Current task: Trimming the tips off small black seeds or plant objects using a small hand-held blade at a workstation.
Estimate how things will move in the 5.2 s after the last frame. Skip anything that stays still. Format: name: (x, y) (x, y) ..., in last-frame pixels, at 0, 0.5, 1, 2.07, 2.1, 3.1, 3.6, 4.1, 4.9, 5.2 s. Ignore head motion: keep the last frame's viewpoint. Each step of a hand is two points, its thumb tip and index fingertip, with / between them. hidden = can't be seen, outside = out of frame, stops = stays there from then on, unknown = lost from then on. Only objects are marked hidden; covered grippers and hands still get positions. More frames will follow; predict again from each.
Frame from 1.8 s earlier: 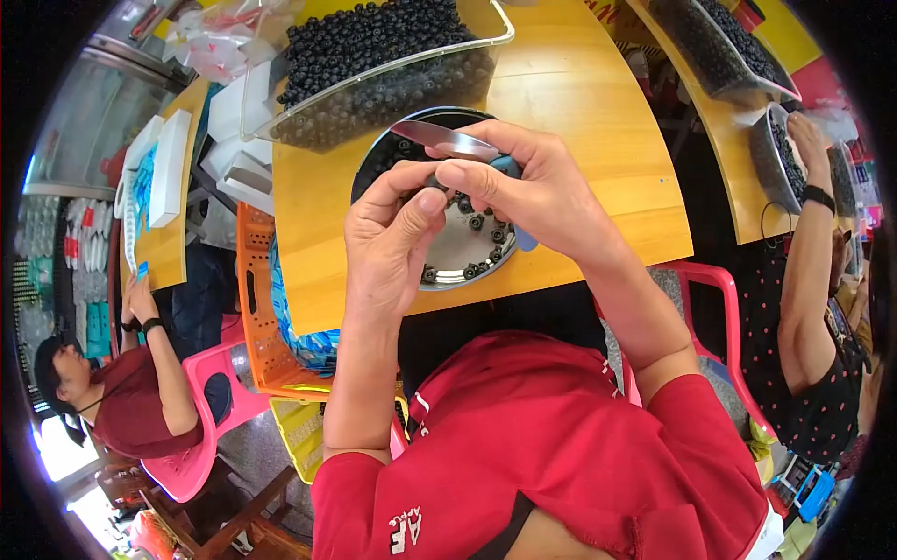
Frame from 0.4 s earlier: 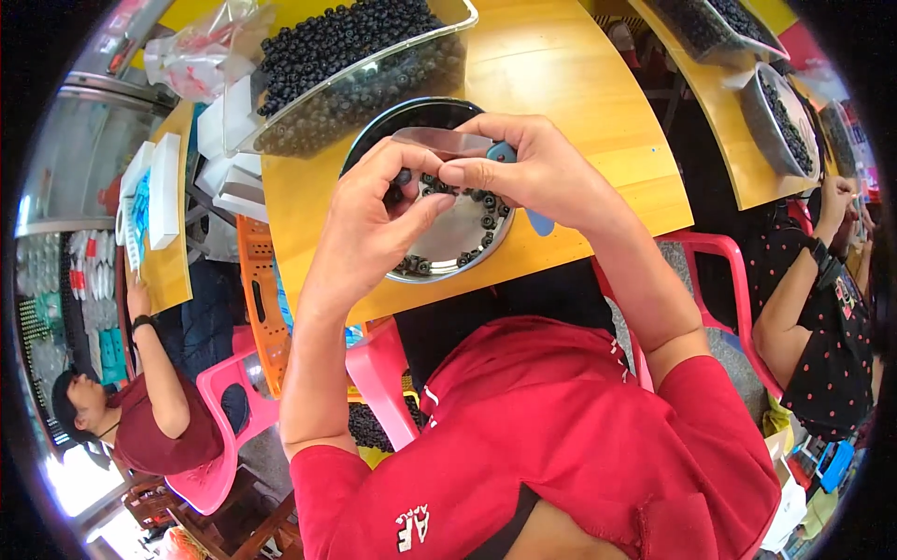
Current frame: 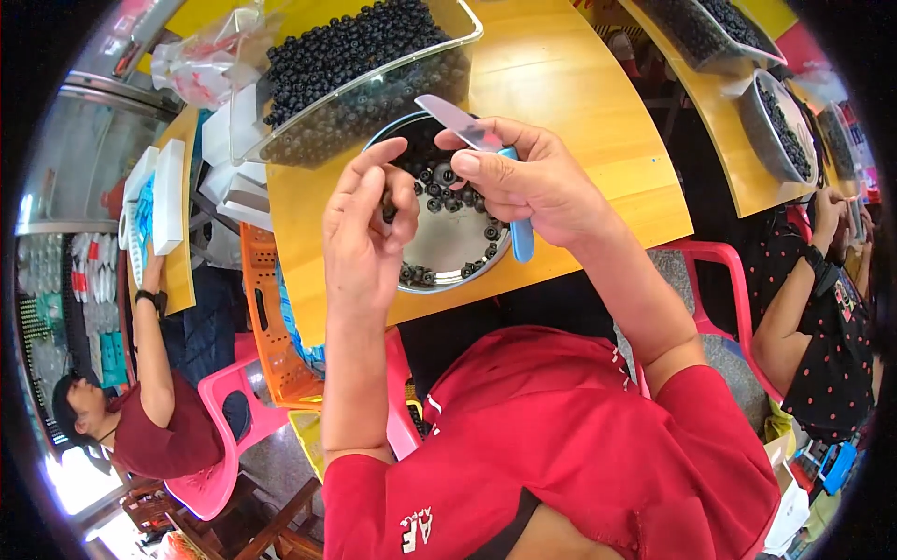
small knife with blue handle: (496, 146) (493, 146) (486, 151) (470, 161) (470, 161) (521, 139) (499, 146) (493, 147) (479, 163) (480, 160)
small black seed: hidden (433, 166) (433, 175) (409, 174) (411, 175) hidden hidden hidden hidden hidden
small black seed: hidden hidden hidden hidden hidden hidden (445, 164) (435, 164) (415, 173) (418, 170)
left hand: (383, 171)/(406, 145) (437, 178)/(433, 155) (446, 184)/(440, 164) (406, 183)/(404, 165) (407, 184)/(404, 166) (475, 205)/(463, 193) (452, 183)/(444, 155) (439, 176)/(437, 158) (410, 175)/(414, 153) (414, 179)/(413, 158)
right hand: (464, 160)/(443, 143) (454, 151)/(441, 140) (446, 155)/(434, 143) (451, 160)/(423, 153) (452, 160)/(425, 154) (488, 138)/(473, 133) (466, 153)/(443, 143) (453, 151)/(437, 146) (456, 155)/(434, 141) (454, 161)/(435, 154)

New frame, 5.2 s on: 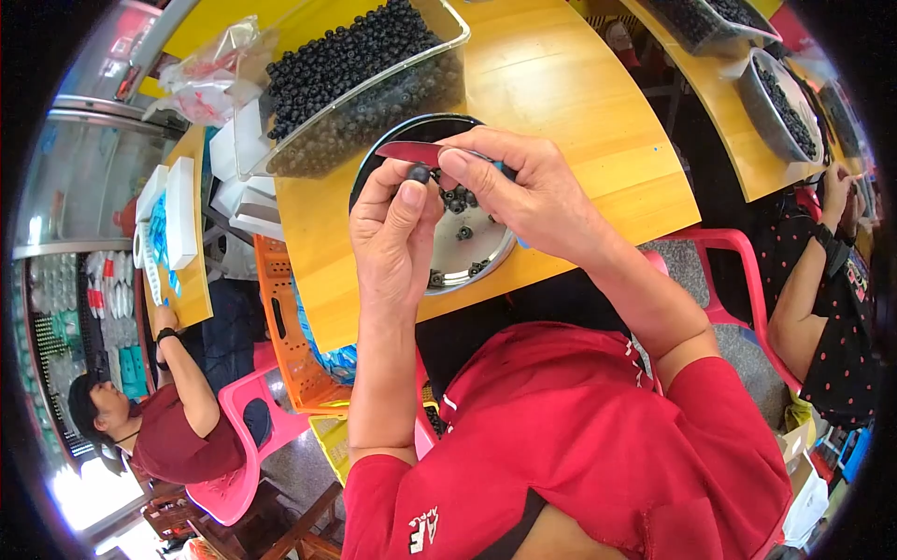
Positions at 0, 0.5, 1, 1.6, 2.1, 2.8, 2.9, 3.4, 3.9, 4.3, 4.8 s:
small knife with blue handle: (476, 160) (508, 125) (516, 149) (498, 155) (496, 155) (499, 151) (499, 146) (485, 166) (493, 127) (496, 133) (504, 139)
small black seed: hidden hidden (457, 173) (446, 182) (444, 184) (441, 192) (433, 191) (423, 185) hidden hidden hidden
handful of black seeds: hidden hidden hidden hidden hidden hidden hidden hidden (280, 287) (326, 438) hidden
left hand: (413, 183)/(412, 162) (447, 197)/(442, 204) (464, 183)/(446, 170) (466, 194)/(429, 173) (453, 198)/(439, 172) (441, 206)/(434, 185) (427, 204)/(427, 185) (407, 193)/(416, 174) (261, 290)/(272, 267) (312, 427)/(323, 430) (202, 465)/(259, 472)
right hand: (451, 162)/(433, 156) (492, 121)/(471, 123) (476, 155)/(468, 145) (464, 169)/(474, 178) (464, 168)/(469, 172) (463, 172)/(459, 171) (466, 155)/(451, 161) (453, 171)/(423, 169) (489, 124)/(454, 122) (487, 125)/(456, 124) (485, 135)/(462, 143)

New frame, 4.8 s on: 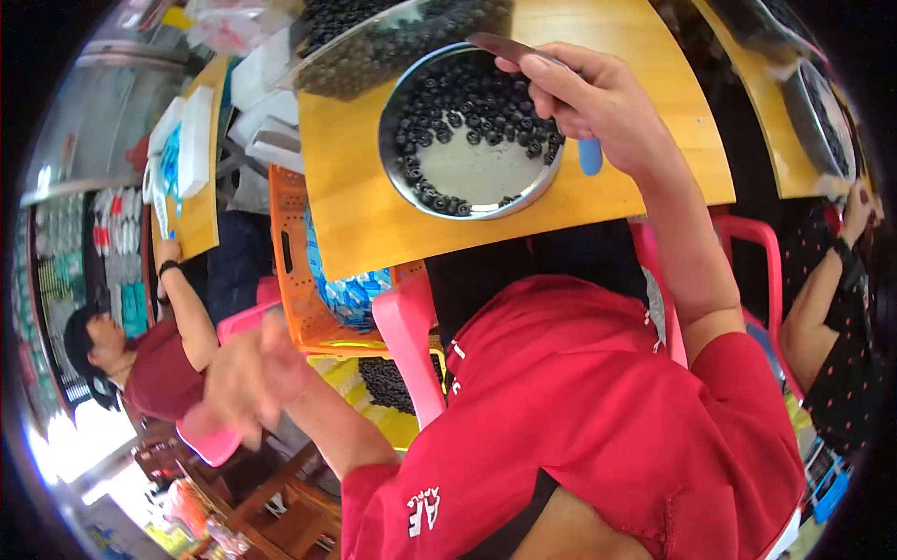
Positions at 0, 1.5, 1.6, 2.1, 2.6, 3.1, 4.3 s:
small knife with blue handle: (554, 70) (536, 115) (557, 138) (598, 110) (602, 88) (540, 84) (518, 78)
small black seed: hidden hidden hidden (469, 131) (497, 101) (482, 97) (463, 83)
left hand: (184, 393)/(244, 402) (201, 251)/(249, 250) (215, 251)/(274, 237) (455, 133)/(462, 118) (505, 121)/(505, 94) (486, 110)/(480, 91) (461, 103)/(457, 78)
right hand: (535, 61)/(509, 69) (516, 147)/(519, 117) (540, 174)/(542, 143) (578, 121)/(568, 109) (568, 83)/(560, 94) (494, 77)/(490, 76) (476, 81)/(473, 83)

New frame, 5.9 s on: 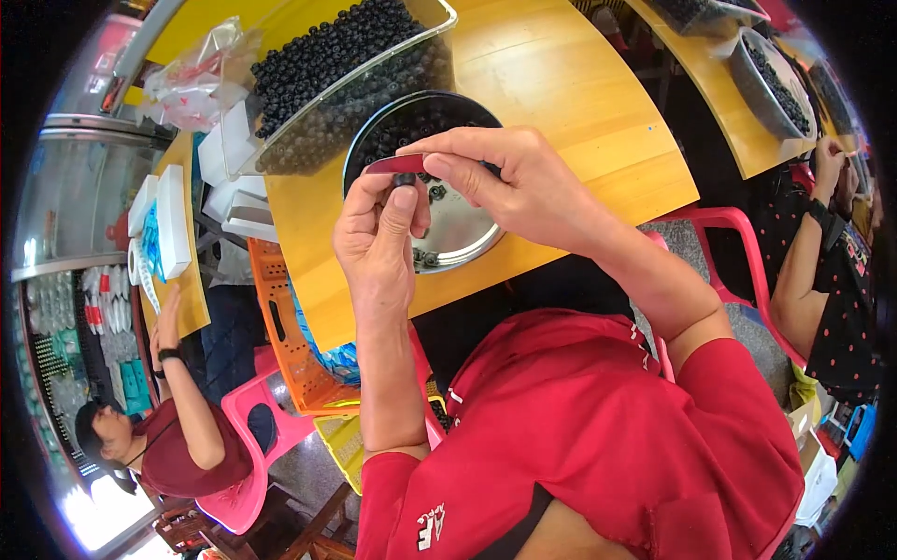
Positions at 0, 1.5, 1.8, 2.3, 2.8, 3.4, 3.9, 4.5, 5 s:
small knife with blue handle: (469, 164) (485, 146) (484, 133) (488, 131) (491, 129) (472, 152) (473, 151) (512, 119) (513, 122)
small black seed: hidden (430, 153) (424, 159) (429, 155) (423, 158) (417, 165) (411, 168) hidden hidden
left hand: (404, 189)/(405, 167) (441, 168)/(424, 137) (440, 168)/(430, 136) (432, 167)/(432, 139) (425, 167)/(423, 143) (414, 172)/(415, 155) (408, 178)/(408, 156) (382, 164)/(397, 160) (435, 184)/(431, 165)
right hand: (434, 162)/(406, 151) (458, 132)/(445, 144) (444, 139)/(437, 141) (448, 137)/(444, 140) (453, 127)/(441, 129) (443, 149)/(416, 136) (440, 152)/(418, 150) (484, 107)/(461, 117) (479, 114)/(461, 123)

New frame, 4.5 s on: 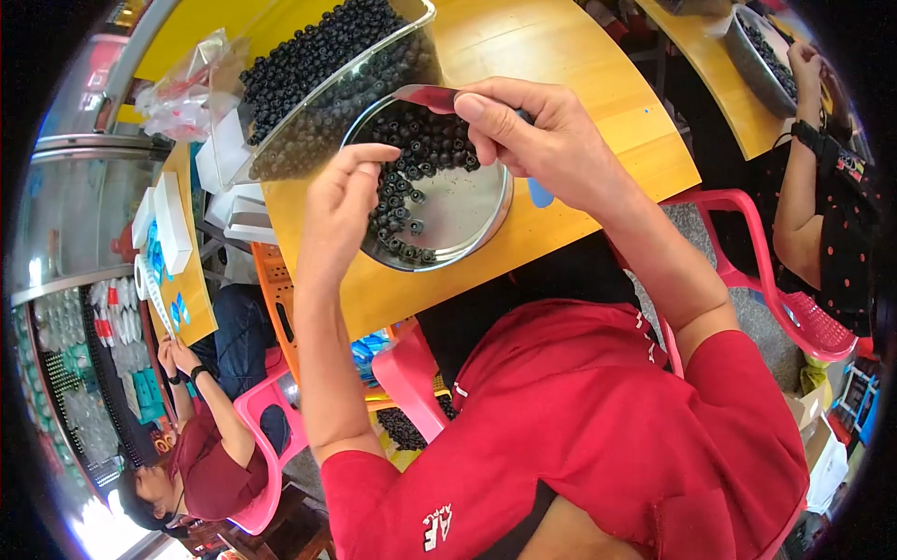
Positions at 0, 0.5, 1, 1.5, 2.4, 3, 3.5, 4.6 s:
small knife with blue handle: (498, 111) (500, 114) (479, 128) (482, 125) (457, 148) (456, 140) (472, 133) (470, 127)
small black seed: hidden hidden (420, 153) (428, 158) (399, 161) (394, 154) hidden hidden
left hand: (372, 164)/(387, 158) (427, 181)/(422, 162) (440, 160)/(415, 143) (432, 168)/(414, 147) (397, 169)/(399, 150) (390, 168)/(389, 141) (414, 164)/(408, 146) (417, 164)/(416, 140)
right hand: (467, 101)/(446, 112) (463, 108)/(447, 118) (437, 133)/(432, 141) (433, 138)/(434, 140) (434, 137)/(397, 135) (435, 129)/(398, 138) (432, 132)/(404, 126) (427, 131)/(405, 128)

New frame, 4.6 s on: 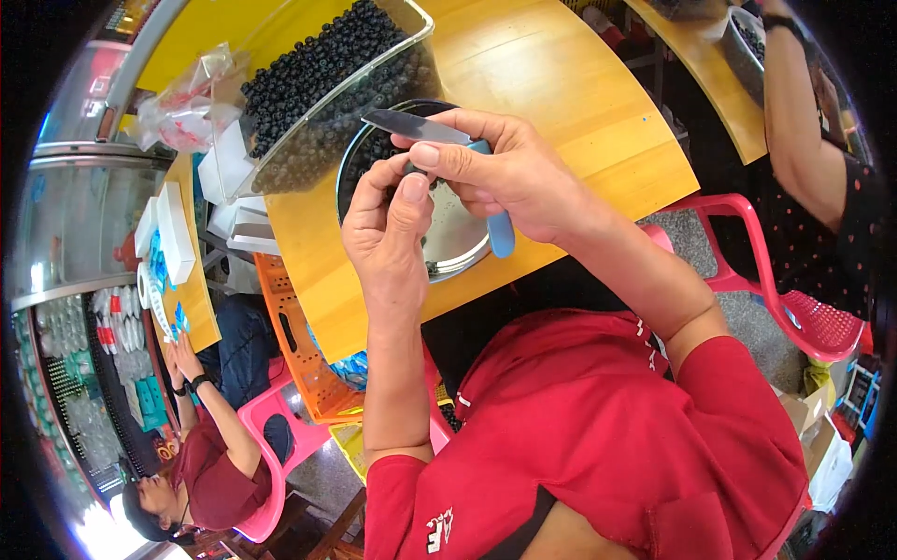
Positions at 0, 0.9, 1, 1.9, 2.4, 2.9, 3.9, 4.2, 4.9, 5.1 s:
small knife with blue handle: (469, 143) (462, 155) (464, 154) (499, 129) (492, 139) (487, 147) (483, 141) stops
small black seed: hidden hidden hidden hidden hidden (439, 162) (423, 167) (421, 173) (423, 172) (415, 170)
left hand: (418, 180)/(416, 156) (400, 184)/(398, 162) (402, 183)/(400, 161) (421, 238)/(403, 232) (448, 211)/(426, 202) (445, 175)/(427, 154) (425, 185)/(420, 158) (430, 184)/(426, 159) (423, 183)/(421, 157) (414, 182)/(413, 156)
right hand: (427, 148)/(406, 144) (430, 158)/(403, 149) (432, 157)/(406, 147) (469, 122)/(443, 127) unknown

